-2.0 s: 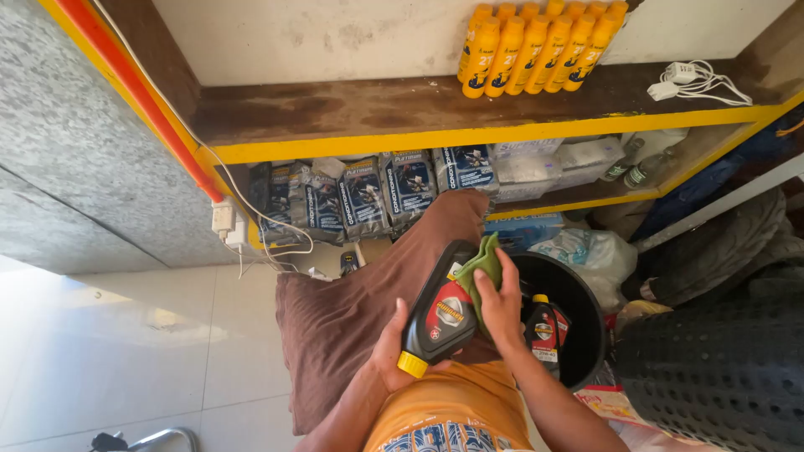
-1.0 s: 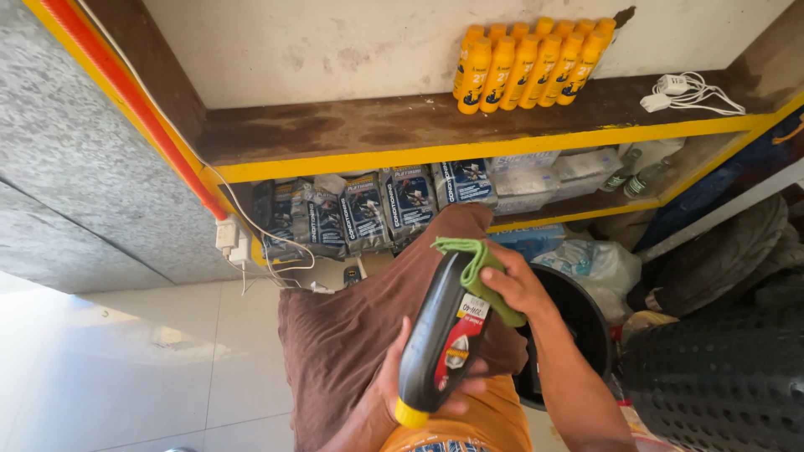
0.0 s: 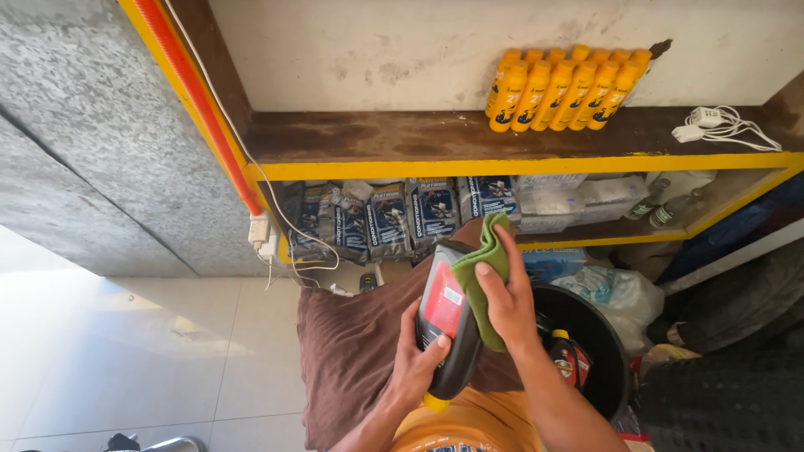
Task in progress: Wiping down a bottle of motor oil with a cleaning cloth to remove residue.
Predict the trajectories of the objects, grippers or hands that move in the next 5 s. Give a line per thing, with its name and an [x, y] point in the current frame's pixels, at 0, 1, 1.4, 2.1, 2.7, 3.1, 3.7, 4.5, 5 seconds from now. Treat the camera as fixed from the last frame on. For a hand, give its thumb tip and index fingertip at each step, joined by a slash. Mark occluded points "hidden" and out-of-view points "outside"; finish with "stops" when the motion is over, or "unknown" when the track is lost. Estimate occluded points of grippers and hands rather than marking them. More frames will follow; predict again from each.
black motor oil bottle with yellow cap: [450, 321] [440, 304] [433, 299] [434, 303] [435, 307] [449, 308] [446, 330] [423, 280] [442, 296]
green cleaning cloth: [485, 274] [430, 323] [420, 322] [426, 345] [459, 323] [486, 345] [459, 285] [472, 344] [534, 320]
left hand: [446, 341]/[427, 301] [393, 302]/[433, 304] [391, 290]/[417, 301] [385, 309]/[410, 298] [403, 299]/[419, 279] [427, 305]/[423, 271] [431, 328]/[436, 304] [414, 302]/[416, 281] [401, 322]/[388, 276]
right hand: [482, 271]/[494, 231] [425, 352]/[419, 303] [404, 362]/[403, 306] [397, 400]/[383, 352] [454, 320]/[457, 288] [489, 320]/[483, 297] [451, 291]/[457, 247] [465, 356]/[487, 306] [534, 326]/[543, 296]

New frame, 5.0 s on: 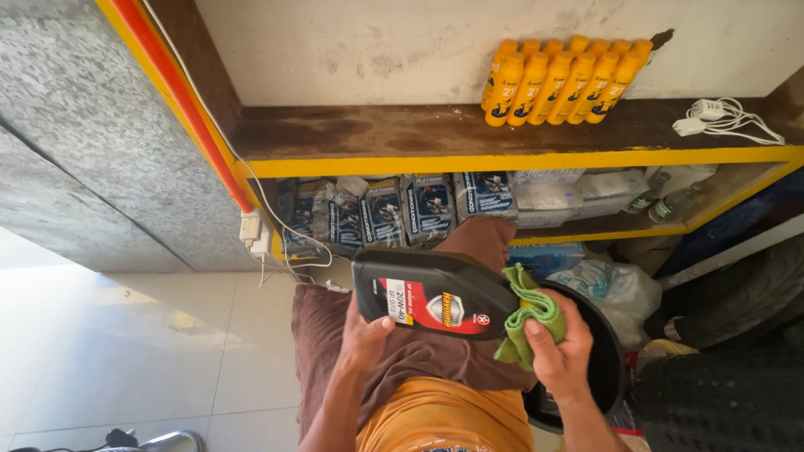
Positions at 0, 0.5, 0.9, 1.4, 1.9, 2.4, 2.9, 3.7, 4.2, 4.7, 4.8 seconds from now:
black motor oil bottle with yellow cap: [437, 295] [478, 318] [521, 323] [489, 319] [475, 299] [455, 293] [456, 315] [457, 325] [458, 317] [468, 331] [469, 331]
green cleaning cloth: [530, 319] [561, 293] [614, 260] [540, 276] [524, 322] [491, 286] [501, 297] [500, 289] [458, 335] [520, 288] [511, 290]
left hand: [395, 323]/[382, 276] [422, 327]/[449, 327] [384, 315]/[464, 320] [472, 359]/[470, 309] [460, 335]/[456, 270] [465, 323]/[450, 292] [446, 353]/[433, 304] [432, 381]/[422, 335] [434, 365]/[439, 337] [446, 351]/[448, 323] [451, 351]/[444, 313]
right hand: [530, 325]/[539, 295] [560, 311]/[566, 273] [621, 270]/[618, 241] [548, 292]/[535, 279] [510, 354]/[509, 294] [472, 324]/[487, 262] [519, 288]/[503, 276] [514, 282]/[505, 268] [447, 356]/[436, 333] [523, 284]/[522, 256] [519, 281]/[526, 255]

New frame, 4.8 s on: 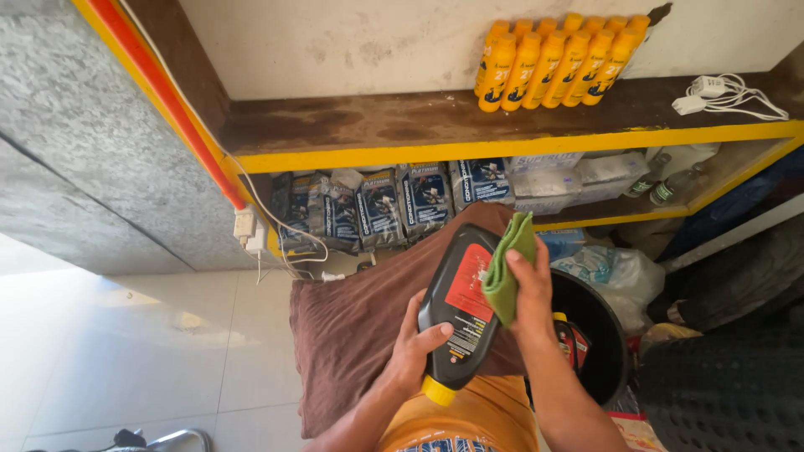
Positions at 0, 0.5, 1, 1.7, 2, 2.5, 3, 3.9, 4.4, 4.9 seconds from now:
black motor oil bottle with yellow cap: [465, 311] [459, 298] [461, 329] [434, 248] [468, 290] [464, 285] [477, 354] [451, 324] [446, 310] [445, 312]
green cleaning cloth: [507, 269] [497, 277] [512, 265] [483, 323] [498, 301] [490, 333] [542, 273] [456, 315] [442, 317] [446, 289]
left hand: [447, 332]/[439, 294] [445, 315]/[437, 274] [422, 330]/[432, 313] [430, 289]/[386, 234] [461, 320]/[440, 258] [449, 314]/[443, 248] [437, 341]/[475, 337] [418, 289]/[494, 291] [415, 281]/[471, 280] [402, 281]/[444, 280]
right hand: [514, 259]/[522, 232] [489, 259]/[511, 232] [504, 240]/[473, 250] [466, 315]/[491, 260] [493, 282]/[499, 240] [484, 333]/[503, 272] [542, 281]/[519, 223] [440, 324]/[461, 244] [434, 311]/[443, 299] [449, 295]/[458, 245]

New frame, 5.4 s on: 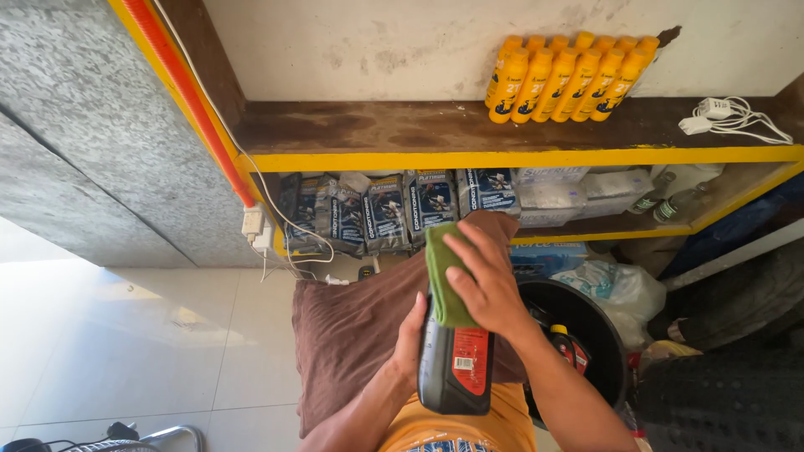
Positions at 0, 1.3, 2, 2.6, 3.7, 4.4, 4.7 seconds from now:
black motor oil bottle with yellow cap: [455, 333] [425, 290] [455, 326] [455, 306] [459, 325] [463, 288] [462, 324]
green cleaning cloth: [447, 274] [481, 322] [479, 276] [495, 336] [468, 284] [518, 305] [539, 276]
left hand: [419, 298]/[454, 306] [401, 285]/[408, 261] [446, 327]/[442, 294] [400, 282]/[422, 257] [458, 322]/[446, 288] [394, 285]/[434, 264] [443, 322]/[492, 329]
right hand: [455, 268]/[448, 236] [490, 326]/[470, 314] [478, 277]/[470, 236] [489, 330]/[466, 322] [462, 295]/[476, 238] [533, 294]/[517, 281] [547, 285]/[536, 258]

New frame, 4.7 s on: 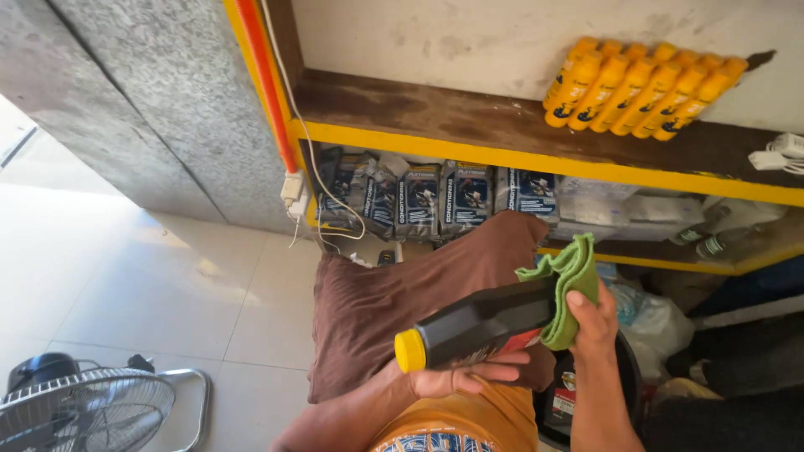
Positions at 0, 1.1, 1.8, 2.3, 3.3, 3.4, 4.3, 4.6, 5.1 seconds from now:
black motor oil bottle with yellow cap: [484, 326] [479, 330] [470, 294] [471, 288] [474, 291] [488, 294] [484, 293] [475, 307] [469, 311]
green cleaning cloth: [569, 289] [518, 294] [506, 279] [505, 264] [508, 270] [478, 293] [460, 306] [504, 274] [491, 278]
left hand: [465, 321]/[516, 335] [476, 319]/[469, 276] [415, 281]/[438, 283] [425, 281]/[444, 278] [470, 330]/[460, 282] [472, 344]/[466, 290] [464, 339]/[442, 286] [442, 312]/[440, 292] [417, 298]/[460, 315]
right hand: [577, 299]/[569, 270] [516, 287]/[513, 280] [510, 278]/[517, 258] [505, 261]/[515, 232] [505, 275]/[522, 246] [470, 311]/[466, 284] [454, 327]/[447, 299] [508, 266]/[515, 245] [492, 275]/[492, 257]

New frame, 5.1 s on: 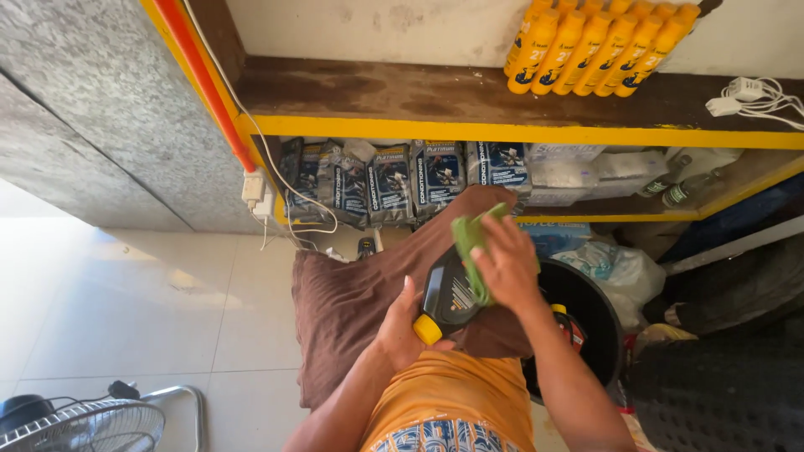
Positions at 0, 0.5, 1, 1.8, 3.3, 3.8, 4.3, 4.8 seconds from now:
black motor oil bottle with yellow cap: [457, 286] [463, 280] [467, 277] [459, 279] [463, 284] [473, 288] [471, 281] [483, 269]
green cleaning cloth: [477, 251] [456, 269] [444, 282] [480, 241] [499, 243] [467, 278] [511, 238] [436, 273]
left hand: [405, 278]/[448, 291] [402, 275]/[447, 286] [402, 278]/[441, 283] [419, 285]/[444, 291] [415, 271]/[445, 283] [432, 288]/[452, 290] [446, 314]/[437, 271] [453, 321]/[440, 285]
right hand: [478, 248]/[477, 230] [452, 278]/[448, 249] [440, 298]/[431, 271] [477, 244]/[496, 227] [511, 234]/[510, 227] [479, 270]/[478, 275] [518, 230]/[516, 221] [438, 283]/[433, 264]

